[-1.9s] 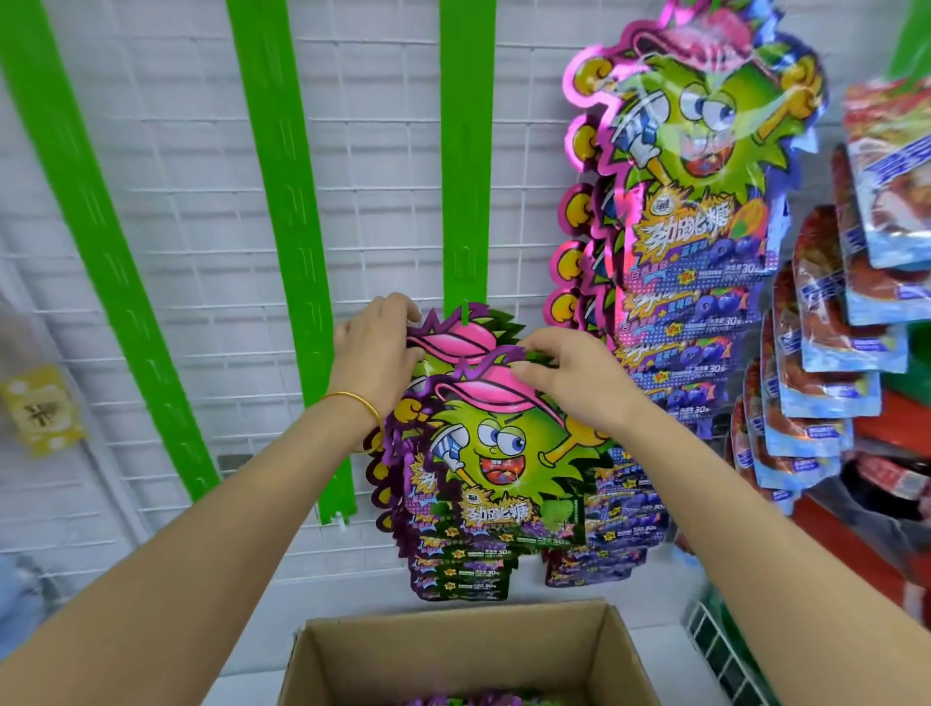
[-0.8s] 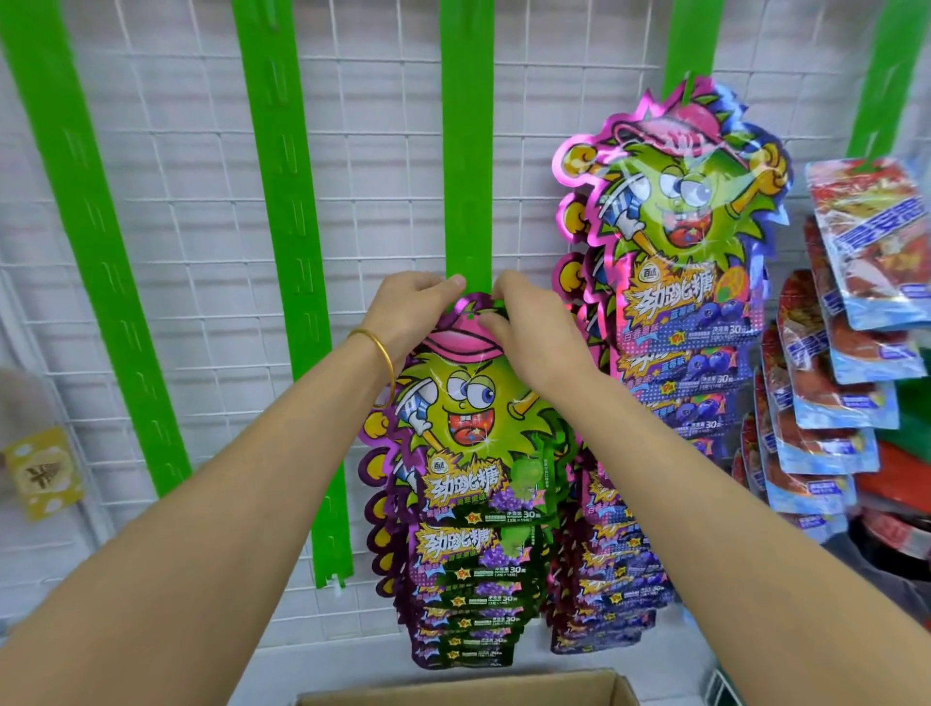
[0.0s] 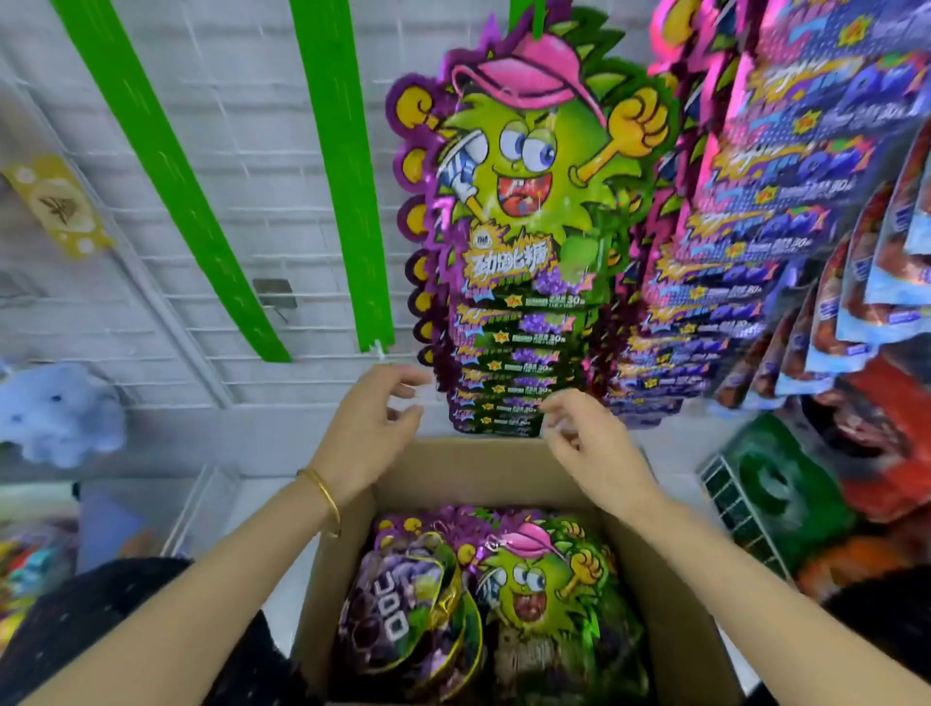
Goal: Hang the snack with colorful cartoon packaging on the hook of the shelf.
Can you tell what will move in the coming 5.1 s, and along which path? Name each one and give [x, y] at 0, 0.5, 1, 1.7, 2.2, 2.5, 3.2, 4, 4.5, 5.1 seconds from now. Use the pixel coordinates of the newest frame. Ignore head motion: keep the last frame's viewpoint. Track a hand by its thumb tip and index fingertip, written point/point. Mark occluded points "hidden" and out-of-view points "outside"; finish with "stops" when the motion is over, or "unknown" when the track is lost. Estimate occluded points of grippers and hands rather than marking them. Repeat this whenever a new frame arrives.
green cartoon candy bag: [535, 590] [524, 600] [538, 569] [567, 313] [572, 84] [578, 52] [524, 117] [531, 236] stops
left hand: [416, 404]/[434, 380] [420, 421]/[431, 408] [470, 469]/[474, 441] [505, 63]/[503, 38] outside outside outside [480, 466]/[495, 441] [466, 474]/[480, 455] [470, 477]/[484, 461]
right hand: [545, 430]/[541, 408] [536, 555]/[552, 510] [549, 528]/[556, 530] [578, 213]/[577, 210] outside outside outside [559, 557]/[569, 522] [532, 562]/[524, 500] [532, 535]/[534, 533]

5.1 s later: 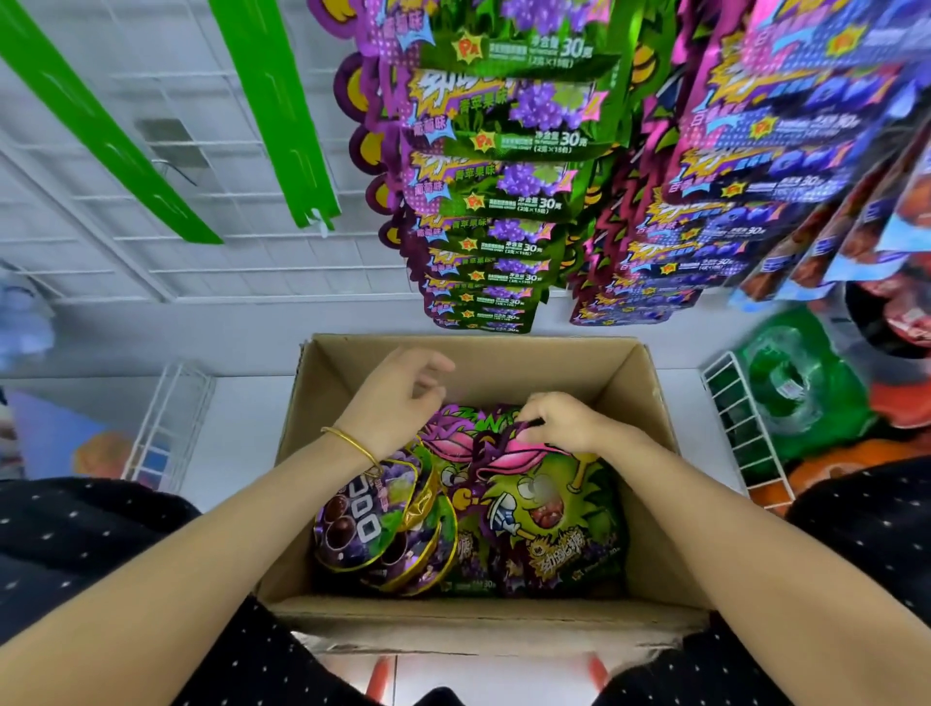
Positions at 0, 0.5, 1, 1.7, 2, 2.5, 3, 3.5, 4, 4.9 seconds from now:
green cartoon candy bag: [545, 507] [529, 387] outside outside outside outside stops
green cartoon candy bag: hidden [566, 550] hidden hidden hidden hidden [543, 498] [548, 502] [519, 442] outside
left hand: [442, 381]/[458, 362] [497, 333]/[496, 335] unknown
right hand: [515, 438]/[518, 434] [538, 313]/[540, 331] unknown

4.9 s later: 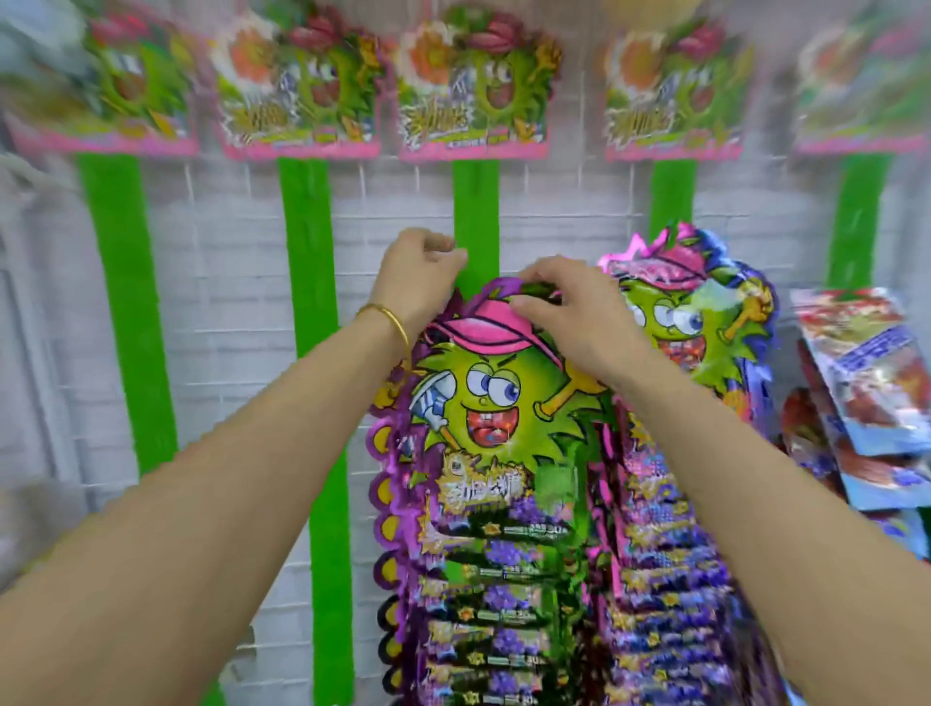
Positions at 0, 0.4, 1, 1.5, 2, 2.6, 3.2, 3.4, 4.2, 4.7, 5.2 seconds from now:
green cartoon candy bag: [495, 415] [478, 363] [470, 406] [479, 486] stops
green cartoon candy bag: outside outside outside outside outside outside outside outside [493, 316] [493, 297] [473, 334]
left hand: [463, 252]/[455, 247] [455, 221]/[456, 251] [455, 302]/[460, 281] outside/[473, 658] outside outside outside [468, 642]/[456, 657] [450, 201]/[449, 209] [455, 194]/[459, 207] [423, 242]/[438, 207]
right hand: [510, 296]/[508, 286] [488, 242]/[493, 228] [484, 304]/[507, 281] [547, 702]/[539, 689] outside outside outside [528, 627]/[528, 627] [497, 214]/[507, 214] [488, 194]/[509, 189] [491, 238]/[514, 234]

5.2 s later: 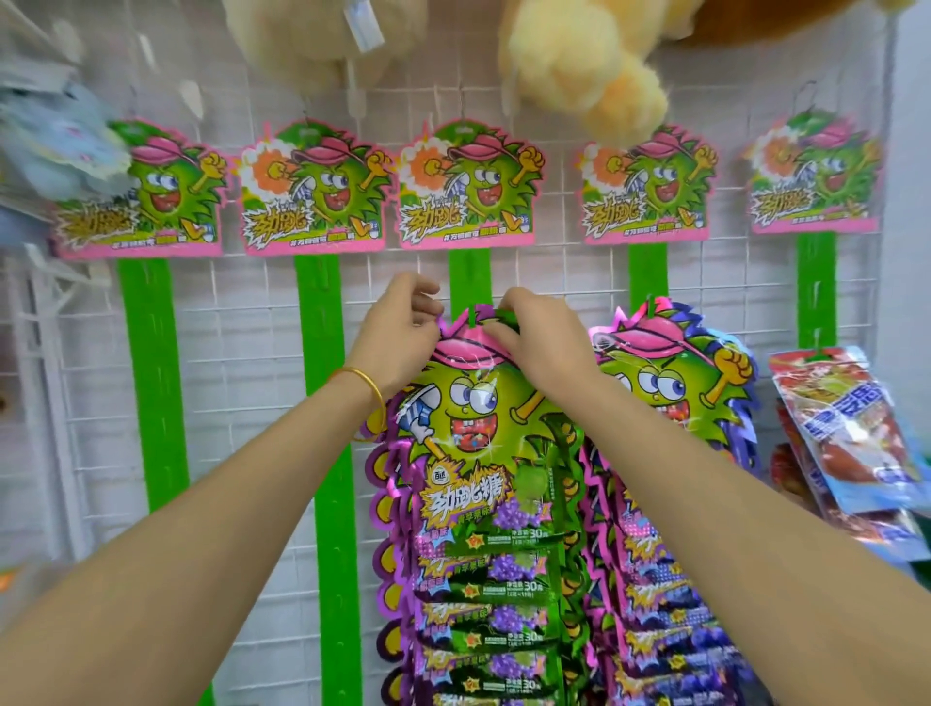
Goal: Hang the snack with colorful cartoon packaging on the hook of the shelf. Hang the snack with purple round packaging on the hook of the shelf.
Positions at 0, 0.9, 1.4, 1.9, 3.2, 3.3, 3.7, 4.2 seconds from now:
left hand: [424, 325]/[438, 292] outside outside outside outside outside outside outside
right hand: [486, 319]/[507, 312] outside outside outside outside outside outside outside

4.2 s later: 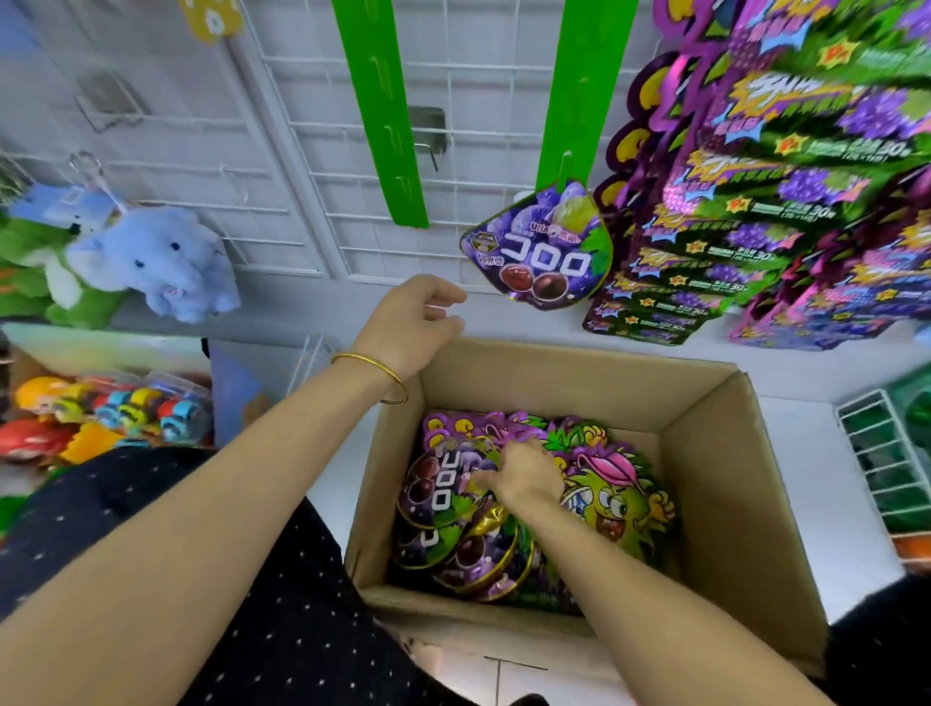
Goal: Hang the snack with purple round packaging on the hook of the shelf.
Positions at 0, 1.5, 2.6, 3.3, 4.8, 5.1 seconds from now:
purple round grape gummy pouch: [448, 485] [602, 166] [551, 235] stops
purple round grape gummy pouch: hidden hidden [481, 478] [499, 414] [625, 101] [605, 111]
left hand: [458, 311]/[461, 289] [604, 52]/[581, 105] [441, 296]/[451, 277] [480, 383]/[489, 365] outside [561, 90]/[562, 74]
right hand: [472, 471]/[501, 469] [606, 96]/[610, 70] [505, 432]/[508, 435] [510, 386]/[517, 392] [628, 29]/[641, 22] [615, 94]/[632, 84]

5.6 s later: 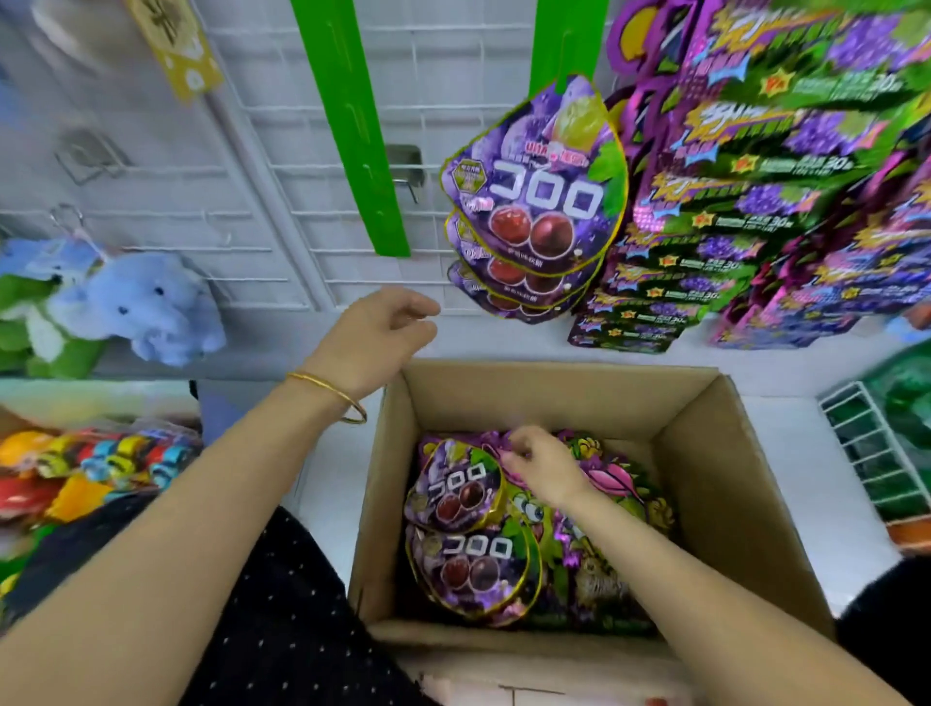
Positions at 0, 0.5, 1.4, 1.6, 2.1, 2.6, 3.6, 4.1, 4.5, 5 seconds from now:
purple round grape gummy pouch: [455, 485] [455, 484] [539, 385] [576, 301] [595, 88] [581, 99] [567, 122] stops
purple round grape gummy pouch: hidden hidden hidden hidden hidden hidden [452, 488] [453, 494] [489, 461] [551, 324]
left hand: [429, 319]/[441, 303] [437, 323]/[448, 312] [517, 356]/[495, 367] [524, 188]/[525, 180] outside outside [446, 334]/[460, 319] [452, 319]/[464, 308] [466, 390]/[468, 360] [533, 280]/[529, 279]
right hand: [503, 455]/[513, 447] [484, 470]/[490, 473] [553, 338]/[556, 351] [590, 244]/[587, 247] outside outside [510, 475]/[513, 462] [484, 522]/[512, 519] [515, 454]/[519, 447] [584, 280]/[581, 287]

